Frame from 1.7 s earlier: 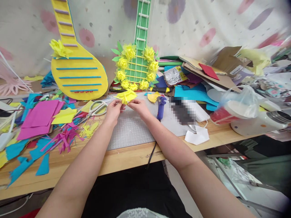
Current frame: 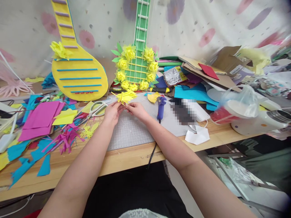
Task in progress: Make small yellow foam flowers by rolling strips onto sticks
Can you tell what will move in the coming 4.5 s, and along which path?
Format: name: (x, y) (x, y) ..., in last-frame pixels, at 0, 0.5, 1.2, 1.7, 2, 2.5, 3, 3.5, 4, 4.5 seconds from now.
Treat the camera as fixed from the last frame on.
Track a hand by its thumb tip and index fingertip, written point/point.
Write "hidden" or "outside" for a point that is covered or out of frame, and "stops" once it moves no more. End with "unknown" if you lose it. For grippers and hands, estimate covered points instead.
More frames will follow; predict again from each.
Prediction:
yellow foam flower: (123, 98) (125, 98) (127, 100) (122, 98) (124, 98) (126, 98) (124, 98) (122, 98) (121, 99) (120, 104)
thin wooden stick: (125, 106) (127, 110) (128, 113) (126, 108) (126, 105) (127, 104) (126, 105) (124, 106) stops
right hand: (124, 105)/(124, 110) (127, 106)/(130, 108) (131, 106)/(131, 104) (132, 101)/(133, 100) (125, 105)/(125, 105) (127, 104)/(127, 105) (125, 105)/(126, 106) (124, 106)/(126, 110) stops

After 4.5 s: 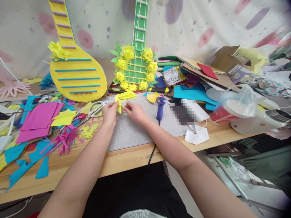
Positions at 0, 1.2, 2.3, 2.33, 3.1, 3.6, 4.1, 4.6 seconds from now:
yellow foam flower: (119, 104) (125, 107) (124, 105) (124, 105) (125, 107) stops
right hand: (123, 108)/(125, 111) (127, 104)/(127, 106) (126, 103)/(127, 105) (126, 103)/(127, 105) (125, 103)/(126, 105) (127, 103)/(131, 106) (127, 104)/(126, 106) (127, 103)/(124, 104)

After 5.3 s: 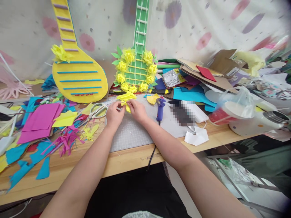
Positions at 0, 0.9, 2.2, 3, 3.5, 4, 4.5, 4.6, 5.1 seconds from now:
yellow foam flower: (126, 106) (122, 106) (111, 101) (130, 102) (128, 106) (127, 106) (127, 105) stops
thin wooden stick: (123, 104) (122, 105) (106, 104) hidden hidden hidden (126, 107) stops
left hand: (124, 106)/(124, 104) (124, 106)/(122, 105) (110, 102)/(109, 101) (123, 107)/(122, 106) (123, 107)/(124, 106) (123, 108)/(123, 106) (123, 109)/(124, 108) (122, 109)/(123, 107) (124, 109)/(122, 106)
right hand: (128, 103)/(126, 104) (125, 105)/(126, 106) (128, 107)/(127, 106) (133, 106)/(133, 107) (131, 109)/(131, 108) (132, 108)/(132, 106) (130, 108)/(130, 107) (130, 108)/(130, 107) (131, 109)/(127, 108)

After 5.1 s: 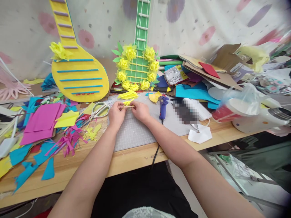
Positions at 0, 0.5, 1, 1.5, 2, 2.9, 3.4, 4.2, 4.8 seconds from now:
left hand: (126, 108)/(124, 104) (126, 106)/(125, 99) (128, 108)/(128, 101) stops

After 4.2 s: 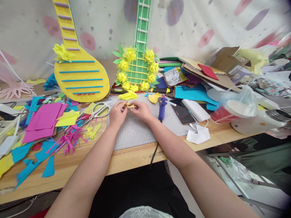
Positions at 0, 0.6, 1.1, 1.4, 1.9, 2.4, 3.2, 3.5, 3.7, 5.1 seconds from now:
left hand: (125, 107)/(128, 101) (125, 107)/(128, 102) (125, 107)/(128, 102) (125, 107)/(128, 102) (126, 107)/(129, 102) (126, 108)/(128, 106) (127, 106)/(127, 110) (127, 106)/(128, 108) (127, 106)/(128, 107) (124, 105)/(126, 106)
right hand: (129, 108)/(128, 106) (130, 107)/(129, 106) (128, 108)/(129, 107) (128, 107)/(129, 107) (130, 107)/(129, 105) (132, 107)/(130, 106) (131, 107)/(131, 109) (130, 107)/(130, 107) (130, 109)/(130, 108) (132, 103)/(136, 102)

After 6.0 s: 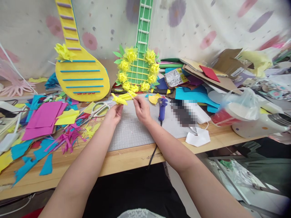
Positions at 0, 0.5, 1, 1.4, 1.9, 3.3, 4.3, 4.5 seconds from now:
yellow foam flower: (120, 100) (120, 101) (125, 104) (123, 105) (127, 102) stops
thin wooden stick: hidden (124, 106) hidden hidden hidden (131, 108) (127, 109) (127, 109)
left hand: (119, 104)/(118, 102) (123, 105)/(122, 103) (122, 105)/(120, 103) (121, 106)/(120, 103) (126, 105)/(125, 103) (124, 105)/(124, 103) (122, 102)/(120, 103) (123, 103)/(122, 102)
right hand: (134, 100)/(131, 100) (127, 107)/(125, 107) (131, 105)/(130, 104) (131, 105)/(130, 106) (130, 102)/(134, 103) (136, 105)/(136, 100) (123, 109)/(130, 111) (123, 110)/(130, 110)

